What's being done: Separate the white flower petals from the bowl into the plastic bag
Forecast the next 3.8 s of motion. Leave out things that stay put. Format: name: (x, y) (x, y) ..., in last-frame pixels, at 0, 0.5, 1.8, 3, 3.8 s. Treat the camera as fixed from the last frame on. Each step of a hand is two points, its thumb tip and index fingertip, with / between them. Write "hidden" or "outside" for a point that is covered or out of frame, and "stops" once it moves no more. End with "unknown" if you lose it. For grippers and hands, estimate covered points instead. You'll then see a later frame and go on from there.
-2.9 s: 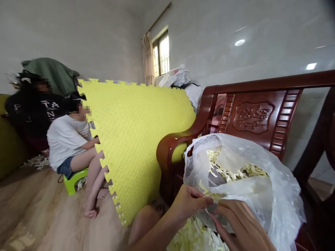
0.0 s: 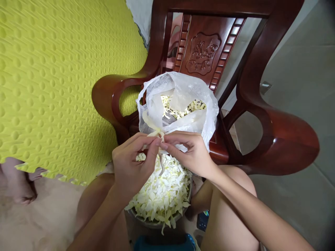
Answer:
white flower with long petals: (159, 134) (161, 134) (133, 147) (157, 144) (130, 134)
left hand: (158, 142)/(160, 145) (162, 142)/(163, 145) (130, 135)/(132, 139) (163, 149)/(162, 162) (131, 138)/(132, 141)
right hand: (160, 145)/(156, 146) (168, 143)/(162, 152) unknown

